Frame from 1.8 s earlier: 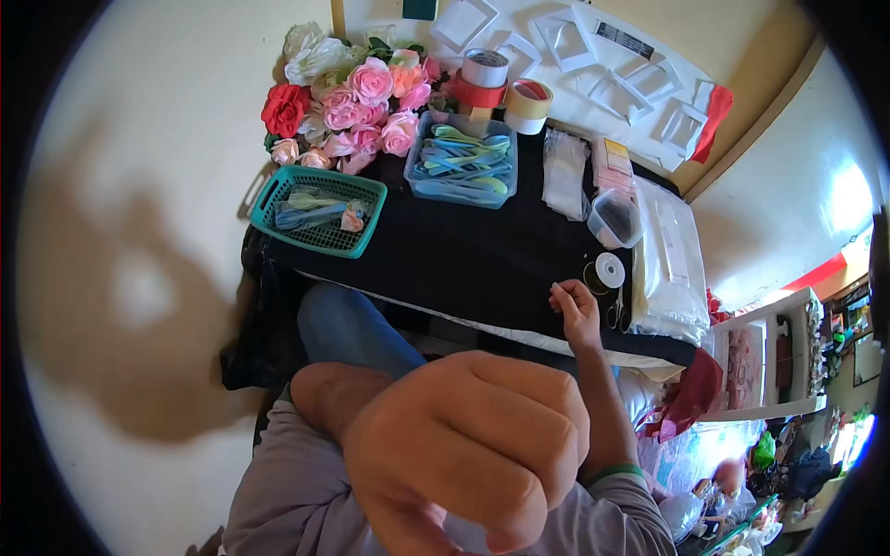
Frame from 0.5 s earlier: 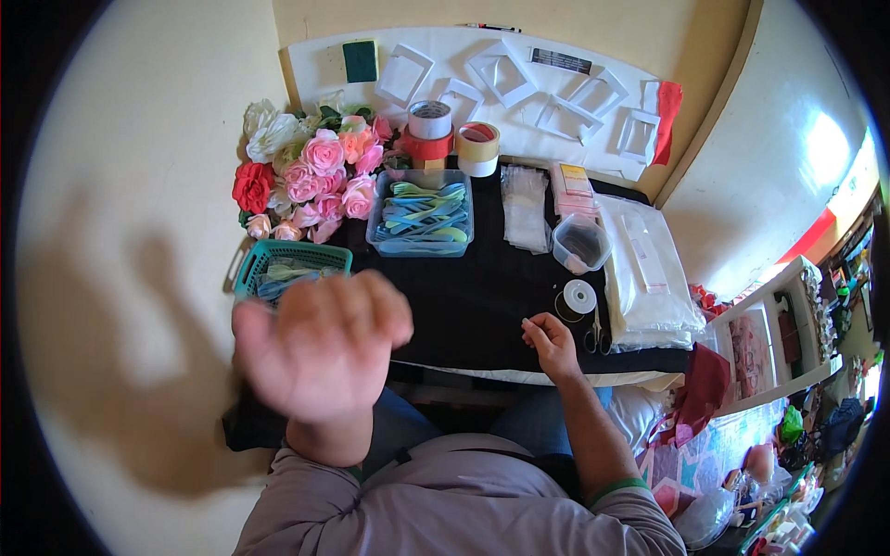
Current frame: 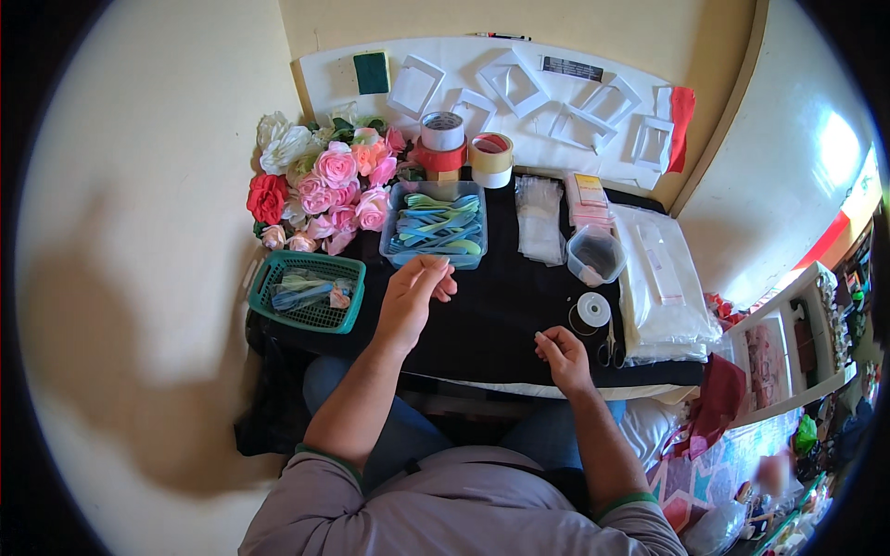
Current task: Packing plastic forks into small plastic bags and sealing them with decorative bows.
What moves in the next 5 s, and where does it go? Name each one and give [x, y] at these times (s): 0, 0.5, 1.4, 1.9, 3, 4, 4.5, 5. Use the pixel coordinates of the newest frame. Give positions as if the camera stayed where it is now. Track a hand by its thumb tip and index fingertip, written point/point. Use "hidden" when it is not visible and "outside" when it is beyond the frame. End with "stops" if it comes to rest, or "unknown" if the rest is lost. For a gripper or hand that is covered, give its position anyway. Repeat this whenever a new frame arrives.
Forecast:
blue plastic fork: hidden hidden [450, 217] [519, 345] [518, 345] [508, 339] stops
left hand: [438, 261]/[449, 272] [438, 223]/[431, 222] [458, 229]/[454, 217] [525, 344]/[523, 335] [410, 248]/[413, 243] [487, 332]/[486, 327] [486, 335]/[486, 338] [478, 318]/[487, 330]

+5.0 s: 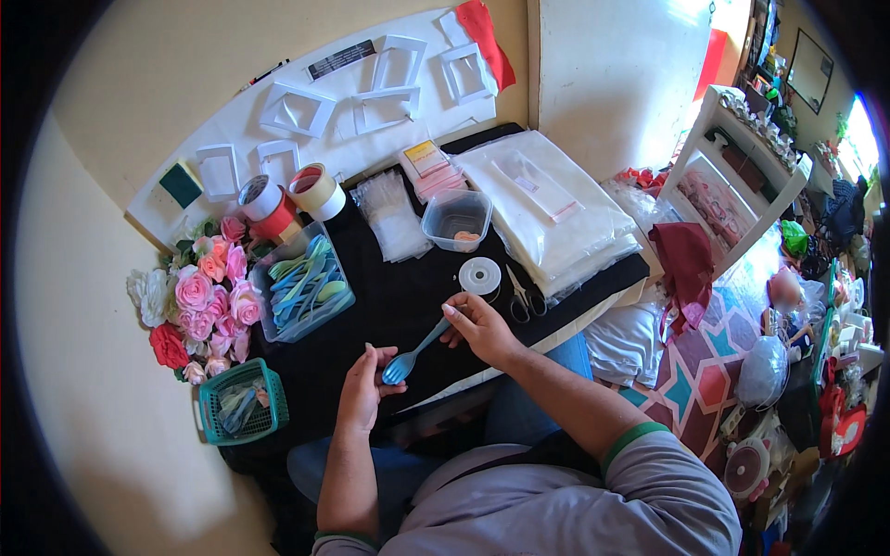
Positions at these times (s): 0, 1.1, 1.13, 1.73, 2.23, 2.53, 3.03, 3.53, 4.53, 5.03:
blue plastic fork: [419, 349] [413, 345] [412, 344] [416, 344] [413, 345] [412, 344] [417, 342] [417, 342] [408, 340] [407, 366]
blue plastic spoon: [417, 349] [412, 344] [412, 342] [414, 345] [412, 346] [410, 345] [417, 342] [417, 342] [406, 339] [407, 366]
small clear plastic bag: hidden hidden hidden hidden [389, 229] [390, 236] [403, 304] [406, 346] [380, 399] [394, 392]
left hand: [378, 349]/[396, 353] [388, 344]/[381, 337] [390, 343]/[382, 335] [407, 261]/[406, 255] [391, 254]/[390, 234] [388, 259]/[383, 243] [375, 323]/[380, 317] [371, 364]/[378, 346] [350, 376]/[363, 373] [364, 370]/[381, 368]
right hand: [447, 308]/[443, 309] [443, 340]/[444, 329] [444, 339]/[445, 329] [439, 341]/[447, 330] [438, 341]/[448, 329] [438, 342]/[449, 329] [435, 292]/[423, 308] [414, 335]/[408, 339] [444, 341]/[443, 323] [440, 362]/[437, 350]

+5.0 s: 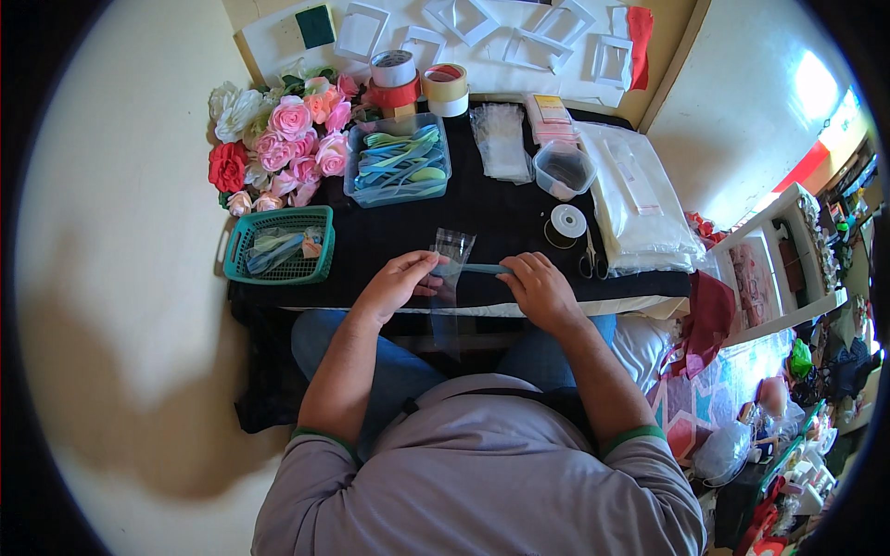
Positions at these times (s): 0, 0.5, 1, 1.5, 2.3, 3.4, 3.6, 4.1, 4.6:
blue plastic fork: [471, 268] [494, 261] [511, 265] [556, 242] [546, 266] [518, 282] [508, 290] [485, 302] [466, 320]
blue plastic spoon: [471, 268] [494, 261] [511, 265] [553, 240] [543, 266] [518, 282] [508, 290] [485, 302] [465, 320]
small clear plastic bag: [448, 288] [470, 297] [483, 305] [485, 309] [460, 308] [479, 314] [470, 323] [460, 328] [446, 334]
left hand: [432, 255]/[445, 261] [447, 258]/[459, 262] [461, 274]/[475, 281] [470, 284]/[480, 280] [468, 280]/[472, 263] [489, 306]/[485, 292] [490, 314]/[494, 302] [491, 309]/[495, 308] [480, 310]/[485, 309]
right hand: [505, 277]/[507, 266] [517, 264]/[513, 250] [537, 258]/[544, 241] [598, 240]/[608, 226] [586, 267]/[603, 247] [547, 269]/[552, 246] [538, 275]/[540, 254] [526, 274]/[512, 267] [510, 297]/[509, 288]

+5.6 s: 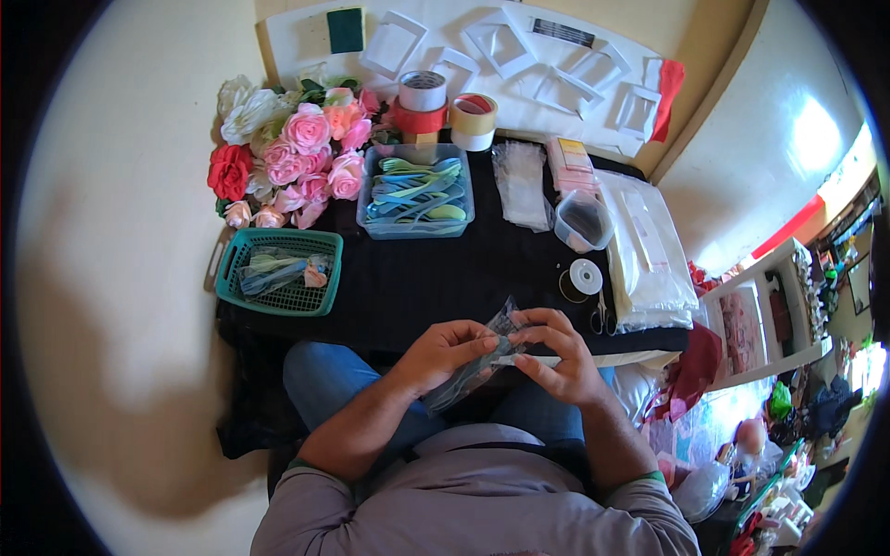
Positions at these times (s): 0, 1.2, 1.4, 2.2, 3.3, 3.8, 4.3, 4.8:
blue plastic fork: [473, 364] [454, 294] [455, 285] [437, 291] stops
blue plastic spoon: [473, 364] [454, 294] [455, 285] [437, 290] stops
small clear plastic bag: [473, 359] [451, 289] [448, 284] stops
black-handled scissors: [601, 311] [601, 311] [601, 311] [598, 323] [538, 339] stops
white spool of gold twist tie: [584, 278] [584, 278] [584, 278] [584, 278] [558, 285] [564, 279] stops
left hand: [491, 340]/[496, 344] [477, 287]/[468, 283] [475, 289]/[465, 283] [577, 325]/[569, 314] [493, 317]/[485, 312] [495, 316]/[486, 311] [504, 326]/[495, 315] [499, 319]/[494, 313]
right hand: [519, 362]/[519, 340] [521, 327]/[522, 326] [563, 329]/[567, 329] [593, 343]/[608, 332] [536, 338]/[525, 347] [533, 330]/[522, 333] [534, 329]/[523, 331] [531, 343]/[529, 337]

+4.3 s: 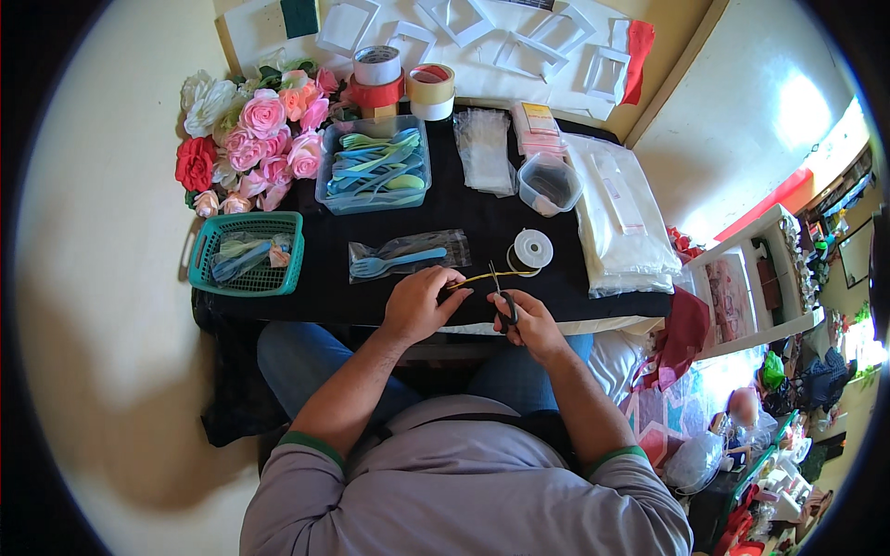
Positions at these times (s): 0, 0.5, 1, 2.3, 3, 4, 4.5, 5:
black-handled scissors: [501, 297] [504, 302] [580, 266] [576, 277] stops
piece of gold twist tie: [471, 279] [467, 277] [465, 276] [489, 262] [501, 259] stops
left hand: [467, 294]/[458, 283] [462, 287]/[457, 281] [462, 286]/[457, 278] [475, 277]/[474, 272] [548, 191]/[541, 181] [526, 197]/[527, 191] stops
right hand: [499, 296]/[490, 299] [497, 310]/[497, 305] [573, 283]/[581, 276] [485, 274]/[476, 273] [508, 257]/[506, 259] stops

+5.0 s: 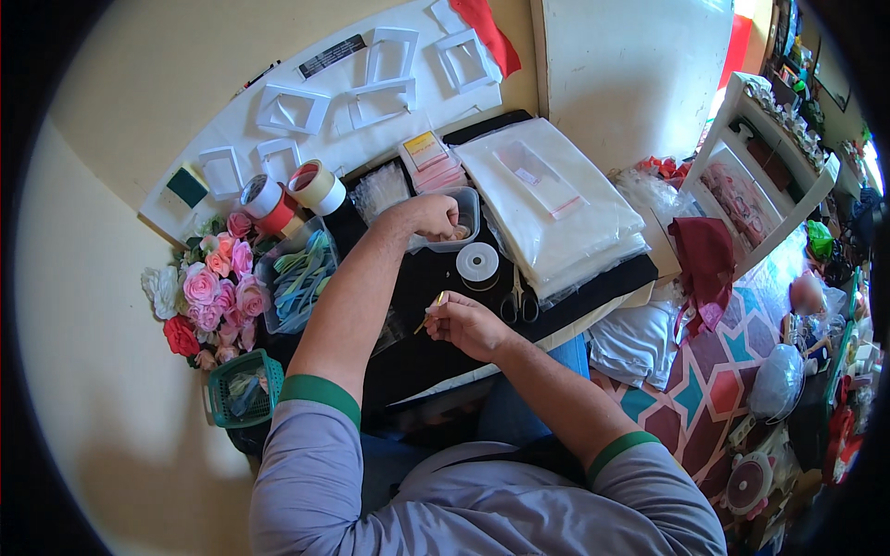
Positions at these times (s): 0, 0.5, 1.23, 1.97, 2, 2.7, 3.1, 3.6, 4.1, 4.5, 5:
piece of gold twist tie: [431, 311] [429, 313] [432, 313] [430, 313] [431, 312] [435, 312] [434, 321] [379, 385] [377, 376] [377, 370] [385, 352]
small peach paper tag: hidden hidden hidden [455, 217] [456, 215] [426, 250] [371, 340] [380, 360] [376, 358] [387, 357] [388, 360]
left hand: [451, 238]/[450, 227] [454, 244]/[462, 231] [455, 222]/[457, 221] [452, 223]/[451, 215] [453, 222]/[452, 214] [417, 253]/[427, 240] [378, 343]/[373, 334] [380, 361]/[387, 358] [376, 364]/[386, 358] [388, 367]/[391, 354] [394, 370]/[396, 355]
right hand: [435, 308]/[435, 308] [435, 308]/[436, 308] [436, 309]/[437, 310] [436, 310]/[436, 311] [437, 309]/[437, 310] [441, 307]/[442, 308] [441, 312]/[440, 313] [391, 386]/[383, 384] [387, 383]/[379, 382] [389, 380]/[382, 380] [395, 370]/[387, 363]

